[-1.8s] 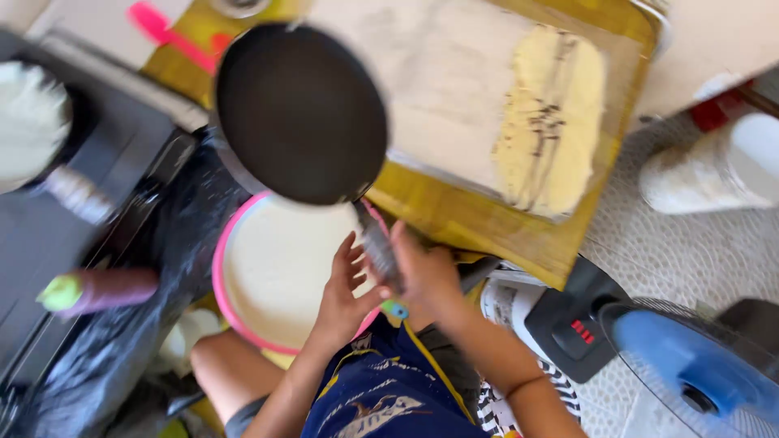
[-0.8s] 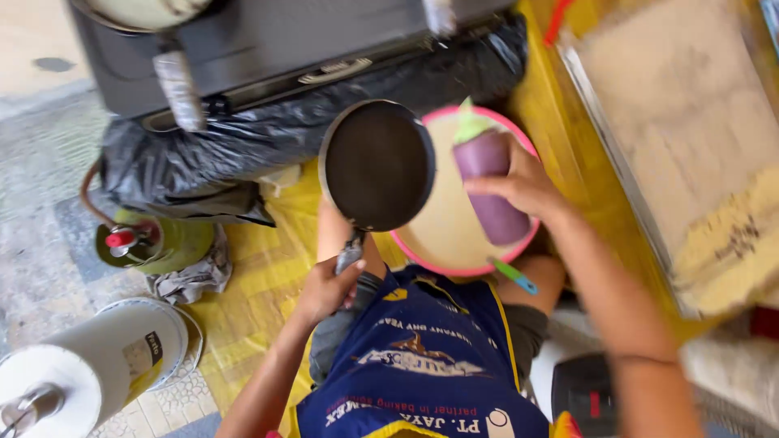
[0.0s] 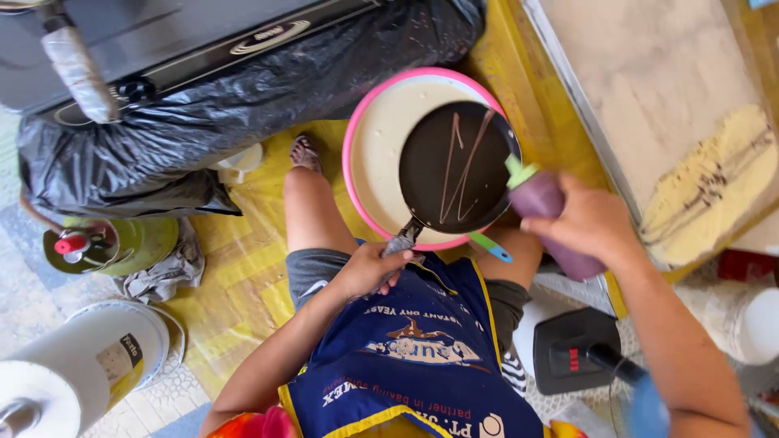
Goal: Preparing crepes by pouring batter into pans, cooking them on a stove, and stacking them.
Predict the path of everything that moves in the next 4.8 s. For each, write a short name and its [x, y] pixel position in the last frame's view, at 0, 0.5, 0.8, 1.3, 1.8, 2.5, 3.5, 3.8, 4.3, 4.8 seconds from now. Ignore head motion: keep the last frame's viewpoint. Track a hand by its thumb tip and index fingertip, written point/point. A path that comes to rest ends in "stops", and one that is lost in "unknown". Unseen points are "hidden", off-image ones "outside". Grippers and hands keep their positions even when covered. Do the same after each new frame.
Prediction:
black frying pan with wrapped handle: [460, 168] [55, 119] [296, 94] [429, 149] [437, 129] [426, 120] [486, 162] [485, 172] [472, 171] [460, 161]
purple squeeze bottle with green cap: [550, 219] [318, 35] [319, 38] [322, 44] stops
ladle with green handle: [489, 246] [489, 246] [495, 229] [506, 201] [526, 196] [523, 157] [549, 177] [546, 174] [496, 226] [477, 232]
left hand: [411, 253]/[403, 268] [199, 262]/[214, 256] [312, 241]/[308, 264] [373, 226]/[346, 238] [386, 194]/[366, 207] [384, 204]/[390, 227] [422, 236]/[410, 249] [416, 236]/[404, 249] [386, 226]/[361, 223] [374, 201]/[370, 202]
right hand: [521, 225]/[554, 187] [298, 64]/[330, 17] [421, 168]/[430, 145] [518, 216]/[521, 214] [575, 241]/[581, 224] [574, 223]/[581, 198] [581, 249]/[597, 231] [576, 242]/[593, 229] [526, 256]/[522, 239] [495, 256]/[492, 238]

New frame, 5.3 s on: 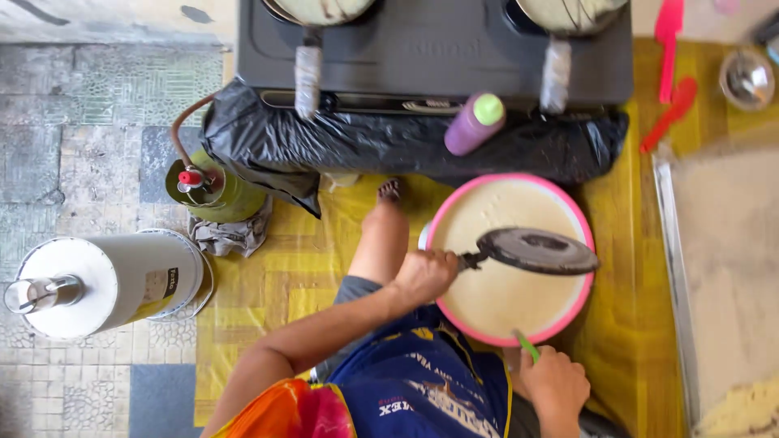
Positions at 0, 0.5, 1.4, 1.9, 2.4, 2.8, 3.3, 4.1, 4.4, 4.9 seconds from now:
black frying pan with wrapped handle: [537, 251] [530, 244] outside hidden hidden hidden hidden hidden outside outside
black frying pan with wrapped handle: [319, 8] outside [739, 305] outside outside outside [691, 215] [600, 220] [587, 131] [276, 120]
ladle with green handle: [526, 346] [528, 351] [532, 362] stops
left hand: [447, 263]/[444, 266] [447, 296]/[436, 300] [342, 53]/[347, 81] unknown
right hand: [524, 350]/[540, 358] [314, 34]/[300, 60] outside/[667, 397] outside outside outside [735, 385]/[715, 378] outside outside [436, 120]/[483, 110]

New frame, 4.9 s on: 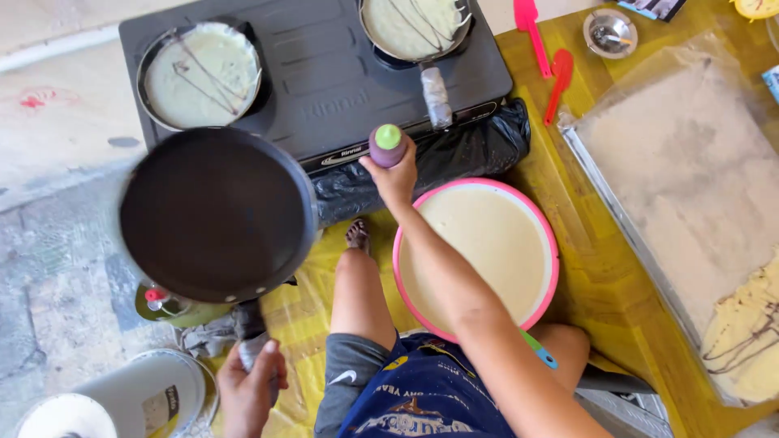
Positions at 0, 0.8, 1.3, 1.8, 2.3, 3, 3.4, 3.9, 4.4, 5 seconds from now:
black frying pan with wrapped handle: [217, 214] [524, 299] [388, 197] [262, 197] [470, 269] [482, 242] [477, 224] [504, 207] [550, 283] [557, 281]
purple squeeze bottle with green cap: [388, 145] [585, 338] [521, 214] [365, 161] stops
ladle with green handle: [538, 349] [538, 349] [538, 349] [530, 329] [524, 312] [552, 288] [562, 247] [572, 269] [577, 275] [621, 287]
left hand: [275, 343]/[277, 351] [472, 359]/[457, 367] [372, 313]/[364, 328] [300, 334]/[304, 341] [416, 322]/[389, 342] [422, 277]/[400, 286] [424, 264]/[416, 284] [461, 295]/[464, 308] [484, 305]/[468, 319] [464, 326]/[441, 329]
right hand: [364, 160]/[401, 138] [572, 364]/[595, 325] [491, 225]/[528, 181] [374, 209]/[409, 162] [529, 325]/[534, 324] [608, 348]/[609, 319] [616, 328]/[618, 298] [652, 372]/[646, 338] [618, 356]/[630, 325] [662, 376]/[677, 348]

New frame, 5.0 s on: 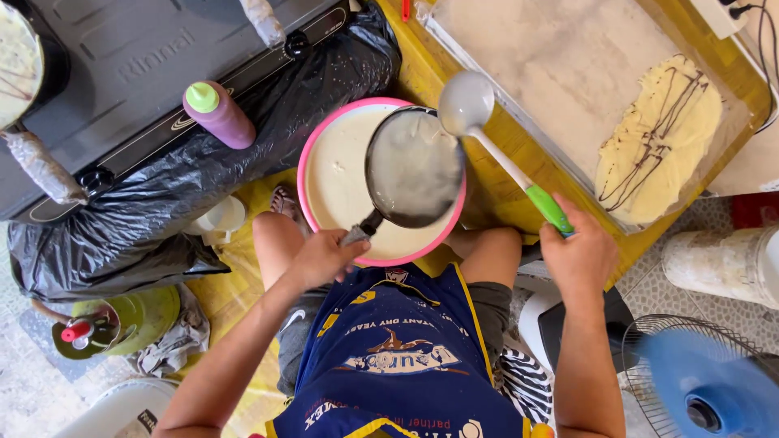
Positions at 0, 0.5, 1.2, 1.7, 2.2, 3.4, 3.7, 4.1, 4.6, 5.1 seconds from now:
black frying pan with wrapped handle: [415, 168] [405, 173] [376, 155] [354, 134] outside outside outside stops
black frying pan with wrapped handle: [260, 19] [260, 19] [260, 19] outside outside [763, 65] [421, 27] [48, 210] [257, 183] [446, 207]
purple squeeze bottle with green cap: [219, 114] [219, 114] [219, 114] [219, 114] [219, 114] [219, 114] [219, 114] [219, 114] [390, 137] [511, 257]
ladle with green handle: [505, 162] [458, 218] [444, 236] [465, 238] stops
left hand: [367, 247]/[351, 257] [326, 233]/[317, 232] [332, 230]/[317, 231] [349, 221]/[341, 239] [261, 3]/[276, 26] [387, 195]/[396, 200] [466, 212]/[447, 177] [207, 327]/[202, 333] [284, 286]/[282, 298] [413, 282]/[400, 289]
right hand: [549, 227]/[555, 197] [490, 247]/[482, 232] [444, 243]/[439, 228] outside/[253, 7] [490, 20]/outside [689, 172]/[731, 148] [478, 166]/[450, 182] [223, 160]/[250, 94] [363, 148]/[378, 108] [477, 264]/[496, 227]

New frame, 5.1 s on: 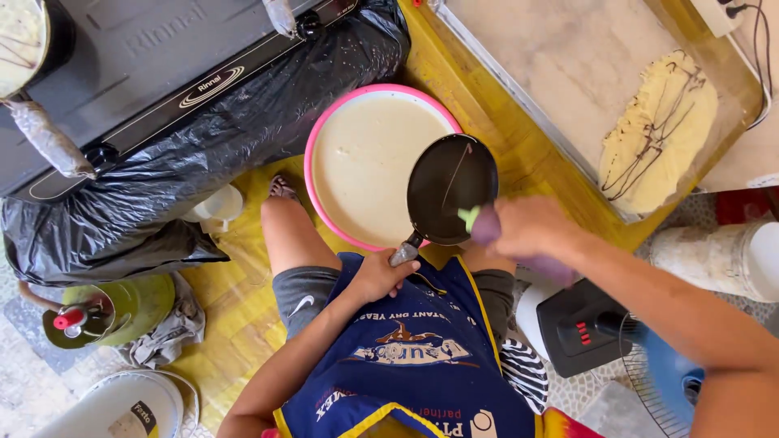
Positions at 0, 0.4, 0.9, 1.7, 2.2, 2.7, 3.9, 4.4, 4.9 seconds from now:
black frying pan with wrapped handle: [453, 190] [431, 166] [38, 194] [357, 155] [373, 135] [361, 118] [445, 143] [415, 140] [413, 154]
purple squeeze bottle with green cap: [517, 240] [522, 214] [233, 88] [240, 84] stops
ladle with green handle: [467, 225] [467, 225] [467, 225] [455, 182] [476, 173] [456, 129] [502, 133] [478, 197] [456, 212]
left hand: [418, 265]/[405, 272] [399, 251]/[393, 262] [187, 299]/[204, 318] [338, 240]/[320, 265] [335, 204]/[310, 207] [342, 184]/[340, 207] [394, 222]/[386, 235] [353, 211]/[324, 212] [351, 217]/[327, 217]
right hand: [484, 245]/[503, 210] [479, 210]/[512, 184] [223, 111]/[240, 62] [477, 192]/[477, 191] [531, 201]/[525, 181] [516, 183]/[511, 153] [540, 200]/[549, 170] [519, 228]/[512, 203] [489, 233]/[477, 218]

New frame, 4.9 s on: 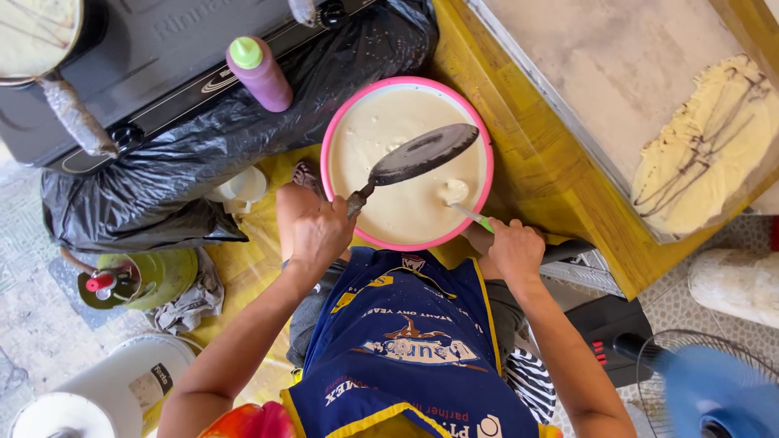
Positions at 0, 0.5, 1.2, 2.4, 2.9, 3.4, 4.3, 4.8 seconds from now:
black frying pan with wrapped handle: [30, 30] [30, 30] outside outside outside [189, 58] [370, 149] [476, 175]
black frying pan with wrapped handle: [424, 153] [399, 135] [248, 11] hidden hidden outside stops
purple squeeze bottle with green cap: [259, 73] [259, 73] [259, 73] [259, 73] [259, 73] [324, 113] [469, 202] [564, 214]
left hand: [358, 211]/[334, 209] [358, 207]/[342, 207] [273, 155]/[278, 169] unknown
right hand: [503, 239]/[491, 222] [469, 233]/[474, 220] outside [697, 213]/[754, 200] [719, 162]/[773, 143] [325, 165]/[319, 198] [423, 211]/[445, 166] [513, 231]/[554, 198]

